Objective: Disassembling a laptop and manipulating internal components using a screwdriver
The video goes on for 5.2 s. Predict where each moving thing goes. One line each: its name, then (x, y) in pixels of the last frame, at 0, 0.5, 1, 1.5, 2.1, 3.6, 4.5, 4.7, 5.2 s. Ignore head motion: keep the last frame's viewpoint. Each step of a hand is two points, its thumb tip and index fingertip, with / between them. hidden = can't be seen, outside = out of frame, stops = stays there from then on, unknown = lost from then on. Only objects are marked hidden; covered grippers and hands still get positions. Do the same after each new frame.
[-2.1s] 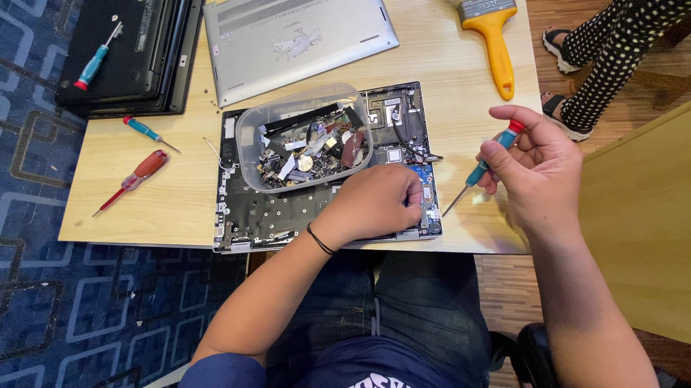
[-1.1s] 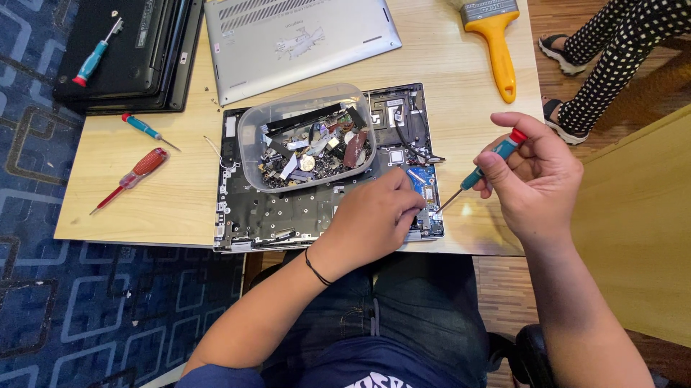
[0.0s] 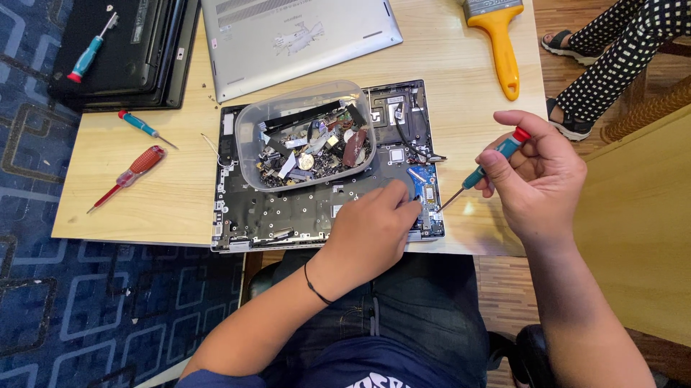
teal precision screwdriver with red cap: (483, 170) (471, 175) (457, 182) (426, 198) (442, 178) (461, 164) (469, 161) stops
left hand: (403, 219)/(402, 220) (392, 229)/(413, 210) (392, 227)/(408, 213) (431, 210)/(427, 189) (422, 188)/(421, 181) (415, 207)/(411, 207) (416, 212)/(408, 205) (390, 224)/(387, 215) (305, 171)/(305, 172)
right hand: (482, 149)/(499, 118) (471, 167)/(496, 125) (451, 183)/(475, 135) (418, 205)/(423, 181) (439, 176)/(448, 143) (458, 148)/(476, 116) (474, 139)/(492, 108) stops

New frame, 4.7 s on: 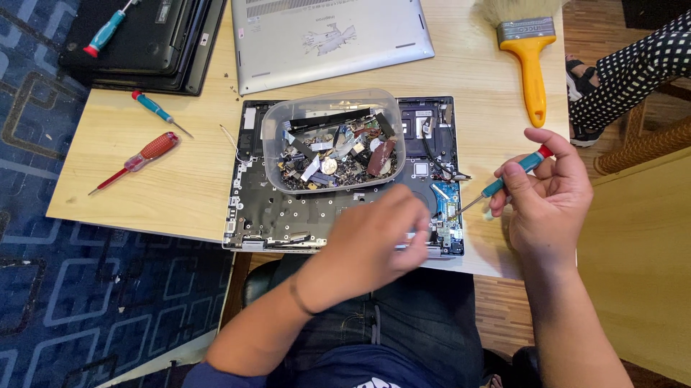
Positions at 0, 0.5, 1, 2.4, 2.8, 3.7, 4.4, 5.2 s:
teal precision screwdriver with red cap: (500, 184) (497, 185) (500, 178) (327, 144) (327, 146) (333, 149) stops
left hand: (417, 238)/(417, 230) (334, 175)/(333, 177) (311, 106)/(317, 95) (315, 103)/(317, 100) (315, 102)/(314, 100) (315, 103)/(309, 101) stops
right hand: (508, 163)/(529, 136) (506, 163)/(527, 138) (516, 159)/(536, 134) (333, 150)/(334, 138) (336, 153)/(340, 139) (344, 151)/(348, 138) stops

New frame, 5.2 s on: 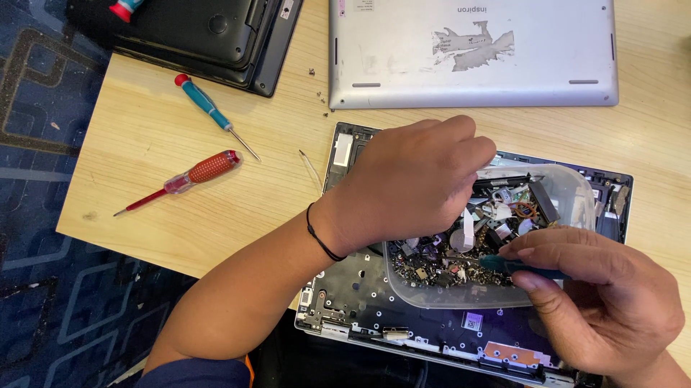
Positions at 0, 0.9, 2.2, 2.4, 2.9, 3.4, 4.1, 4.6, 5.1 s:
teal precision screwdriver with red cap: (498, 264) (498, 264) (633, 247) (632, 245) (643, 247) (595, 300) (598, 294) (612, 306) (596, 306)
left hand: (460, 175)/(458, 172) (460, 175)/(455, 170) (441, 243)/(439, 264) (435, 243)/(432, 265) (435, 247)/(437, 263) (528, 231)/(524, 230) (539, 247)/(534, 239) (528, 248)/(520, 239) (498, 270)/(506, 277)
right hand: (518, 275)/(531, 258) (514, 273)/(522, 258) outside/(663, 233) outside/(678, 229) outside outside/(630, 297) (651, 307)/(634, 321) (654, 354)/outside (637, 305)/(636, 342)

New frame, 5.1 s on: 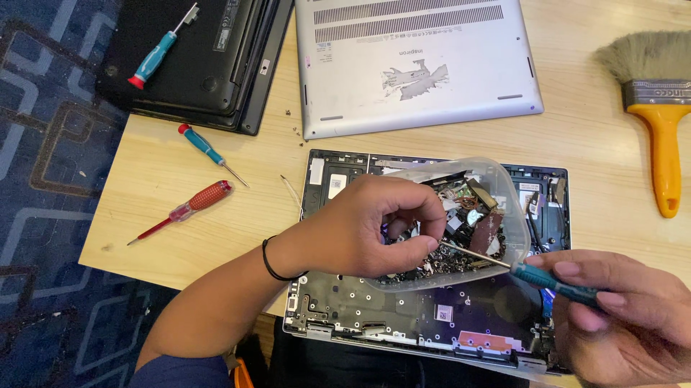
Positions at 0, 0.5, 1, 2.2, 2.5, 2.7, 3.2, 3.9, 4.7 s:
teal precision screwdriver with red cap: (534, 276) (531, 259) (630, 245) outside outside outside outside outside outside
left hand: (428, 241)/(430, 244) (429, 236)/(434, 239) (439, 246)/(441, 255) (543, 343)/(565, 348) (556, 342)/(569, 349) (555, 354)/(563, 363) (558, 353)/(572, 364) (590, 383)/(580, 381) (609, 377)/(574, 372)
right hand: (564, 268)/(571, 303) (575, 281)/(607, 275) outside outside outside outside outside outside outside

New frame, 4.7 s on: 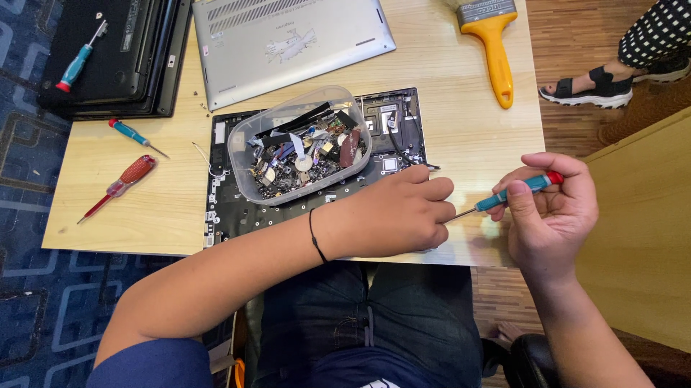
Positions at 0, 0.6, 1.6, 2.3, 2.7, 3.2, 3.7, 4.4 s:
teal precision screwdriver with red cap: (500, 197) (500, 199) (467, 227) (420, 224) (425, 226) hidden hidden hidden
left hand: (443, 230)/(417, 233) (407, 236)/(421, 241) (381, 240)/(411, 237) (432, 232)/(431, 224) (427, 231)/(430, 222) (431, 264)/(423, 236) (431, 231)/(429, 227) (427, 241)/(421, 231)
right hand: (514, 178)/(531, 164) (515, 180)/(532, 166) (464, 234)/(482, 202) (424, 231)/(400, 205) (416, 242)/(413, 207) (427, 254)/(414, 232) (421, 248)/(421, 219) (416, 247)/(401, 223)

